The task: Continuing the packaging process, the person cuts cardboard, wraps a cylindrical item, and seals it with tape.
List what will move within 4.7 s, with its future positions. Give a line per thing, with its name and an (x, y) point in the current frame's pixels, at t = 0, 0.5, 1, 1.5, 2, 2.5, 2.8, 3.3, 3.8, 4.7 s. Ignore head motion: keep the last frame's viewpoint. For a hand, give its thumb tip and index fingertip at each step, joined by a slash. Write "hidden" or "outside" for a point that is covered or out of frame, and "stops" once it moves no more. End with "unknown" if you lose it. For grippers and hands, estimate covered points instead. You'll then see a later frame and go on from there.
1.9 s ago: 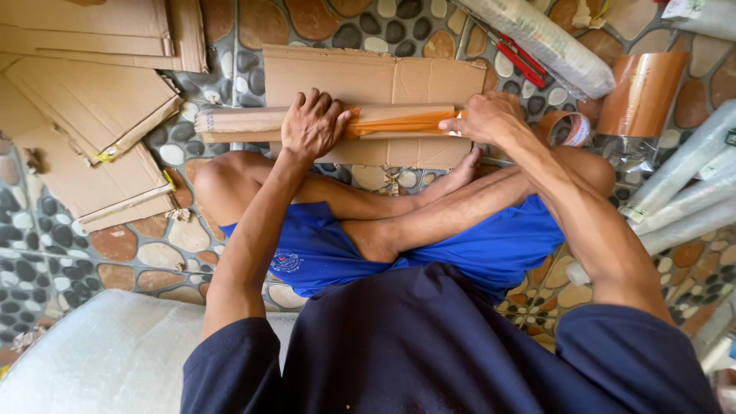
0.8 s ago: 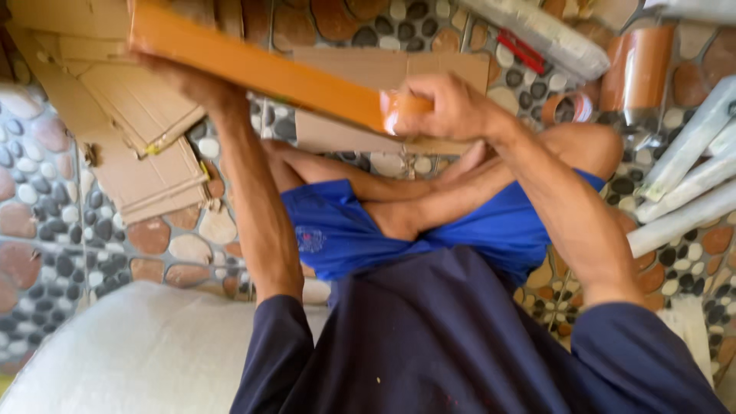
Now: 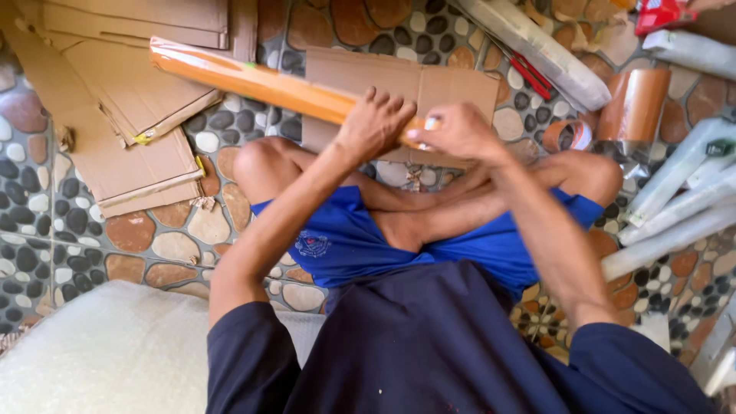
long taped cardboard package: (293, 94) (459, 85) (361, 100) (318, 106) (355, 133) (343, 144) (320, 146) (333, 172) (394, 61) hidden
brown packing tape roll: (435, 131) hidden hidden (478, 132) (538, 144) (598, 141) stops
red utility knife: (524, 70) (524, 70) (524, 70) (524, 70) (524, 70) (522, 70) (532, 115) (464, 137) (470, 121) (470, 121)
cardboard wrapper with blue lettering: (400, 90) (400, 90) (400, 90) (400, 90) (400, 90) (400, 90) (400, 90) (400, 90) (400, 90) (399, 115)
left hand: (405, 129)/(417, 104) (469, 67)/outside unknown
right hand: (418, 137)/(437, 138) (537, 45)/(517, 63) (403, 106)/(409, 100) (420, 144)/(453, 145) (454, 157)/(477, 155) (512, 88)/(535, 55) (535, 137)/(548, 125) (466, 163)/(475, 146) (400, 224)/(409, 168) (474, 97)/(507, 61)

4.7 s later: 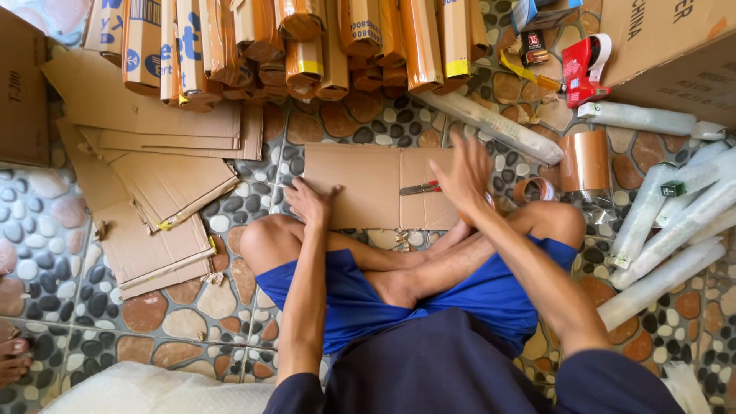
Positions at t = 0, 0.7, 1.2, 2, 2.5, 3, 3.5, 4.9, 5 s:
red utility knife: (423, 187) (431, 171) (447, 170) (472, 168) stops
left hand: (339, 188)/(300, 181) (312, 169)/(286, 172) (307, 174)/(281, 175) (365, 218)/(354, 210) (373, 200)/(373, 175) (370, 186)/(368, 179) (348, 208)/(343, 197) (351, 181)/(350, 177) (352, 182)/(348, 180)
right hand: (435, 166)/(457, 137) (431, 178)/(427, 159) (464, 184)/(467, 175) (414, 218)/(412, 215) (403, 198)/(417, 184) (411, 189)/(417, 183) (403, 211)/(416, 202) (414, 184)/(402, 172) (415, 185)/(405, 173)

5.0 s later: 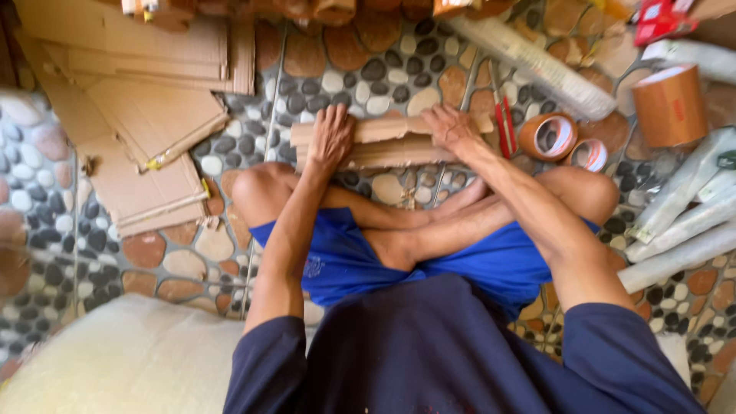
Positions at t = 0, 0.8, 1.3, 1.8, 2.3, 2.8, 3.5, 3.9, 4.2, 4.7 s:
brown packing tape roll: (547, 136) (547, 136) (547, 136) (547, 136) (547, 136) (547, 136) (547, 136) (547, 136) (551, 130) (421, 158)
cardboard wrapper with blue lettering: (391, 140) (394, 146) (394, 133) (396, 120) (394, 127) (392, 117) (396, 116) (393, 120) (395, 119) (388, 126)
bubble-wrapped white tube: (531, 66) (531, 66) (552, 76) (397, 138) (335, 132) hidden hidden hidden hidden hidden
left hand: (356, 128)/(352, 125) (356, 128)/(353, 127) (410, 186)/(411, 162) (405, 170)/(400, 172) (403, 146)/(398, 135) (404, 149)/(395, 119) (407, 142)/(397, 110) (405, 140)/(392, 115) (411, 145)/(391, 115) (413, 153)/(389, 120)
right hand: (430, 134)/(419, 120) (433, 142)/(443, 128) (552, 104)/(565, 62) (389, 155)/(391, 127) (396, 149)/(403, 138) (397, 107)/(405, 83) (401, 88)/(412, 93) (451, 100)/(456, 97) (524, 142)/(538, 132) (415, 170)/(414, 156)

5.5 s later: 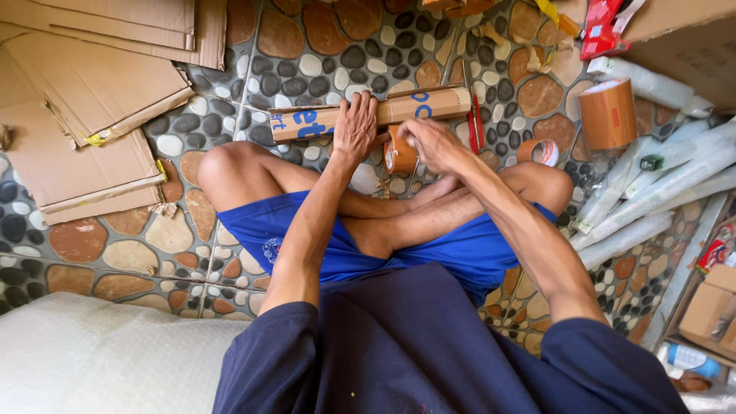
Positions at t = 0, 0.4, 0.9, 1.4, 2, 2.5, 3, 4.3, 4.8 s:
brown packing tape roll: (400, 149) (401, 149) (405, 145) (400, 140) (453, 163) (413, 168) (360, 160) (426, 109) (411, 143)
cardboard wrapper with blue lettering: (370, 114) (369, 116) (368, 118) (368, 120) (418, 101) (412, 143) (336, 121) (371, 61) (281, 99)
left hand: (393, 144)/(376, 108) (394, 147)/(375, 106) (407, 146)/(380, 106) (397, 141)/(370, 108) (424, 146)/(401, 94) (422, 137)/(410, 122) (370, 138)/(355, 116) (345, 32)/(354, 2) (134, 70)/(192, 55)
right hand: (414, 149)/(400, 146) (425, 177)/(421, 179) (385, 100)/(379, 91) (399, 122)/(408, 130) (436, 165)/(447, 170) (406, 158)/(412, 164) (361, 177)/(369, 174) (446, 122)/(438, 107) (377, 150)/(410, 150)

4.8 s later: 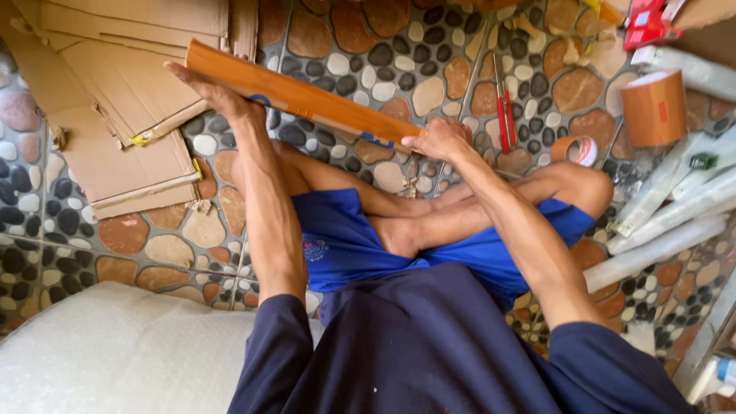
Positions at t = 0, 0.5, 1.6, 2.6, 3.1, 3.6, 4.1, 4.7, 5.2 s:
brown packing tape roll: (435, 140) (458, 146) (327, 69) (461, 147) (485, 163) stops
red utility knife: (504, 110) (504, 110) (504, 110) (504, 110) (505, 95) (523, 172) (482, 100) (466, 87) (466, 87)
cardboard wrapper with blue lettering: (305, 99) (327, 96) (316, 96) (339, 132) (349, 142) (326, 153) (358, 171) (404, 67) outside
left hand: (167, 74)/(220, 58) (421, 145)/(431, 115) (268, 26)/outside (422, 154)/(442, 117) (432, 190)/(473, 157) (412, 191)/(445, 164) (444, 182)/(469, 148) (389, 82)/outside unknown
right hand: (400, 148)/(433, 148) (443, 147)/(453, 145) (308, 58)/(330, 72) (434, 149)/(453, 145) (488, 116)/(512, 99) (548, 204)/(532, 180) (465, 149)/(477, 114) (439, 219)/(461, 184) outside

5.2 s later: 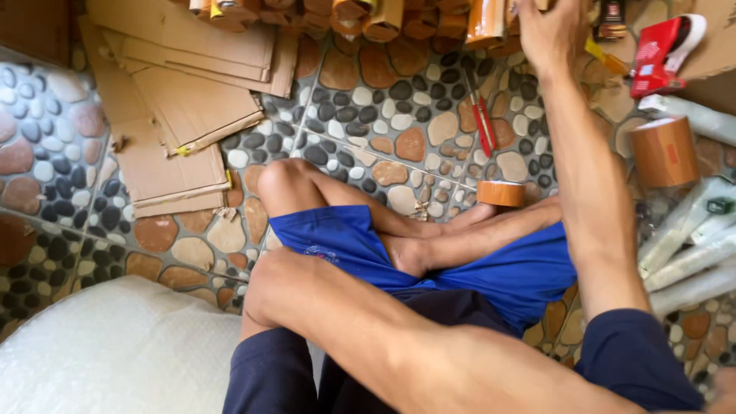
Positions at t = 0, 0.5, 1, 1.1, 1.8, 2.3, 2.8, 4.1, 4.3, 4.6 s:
brown packing tape roll: (501, 193) (511, 193) (564, 135) stops
red utility knife: (480, 116) (480, 116) (480, 116) (480, 116) (480, 116) (480, 116) (492, 126) (562, 116) stops
cardboard wrapper with blue lettering: (531, 12) outside stops
stack of flat cardboard pieces: (190, 75) (190, 75) (189, 82) (184, 79) (148, 131) (167, 123) (185, 160) (169, 143) stops
plain creased cardboard sheet: hidden hidden hidden hidden (163, 84) (178, 79) (162, 102) (425, 147) stops
right hand: outside (506, 196)/(518, 201) (512, 157)/(518, 146) (516, 157)/(523, 149) (519, 160)/(522, 153) (511, 167)/(516, 158) (486, 175)/(497, 149) (456, 199)/(452, 192) (453, 192)/(454, 185) (452, 180)/(466, 164)

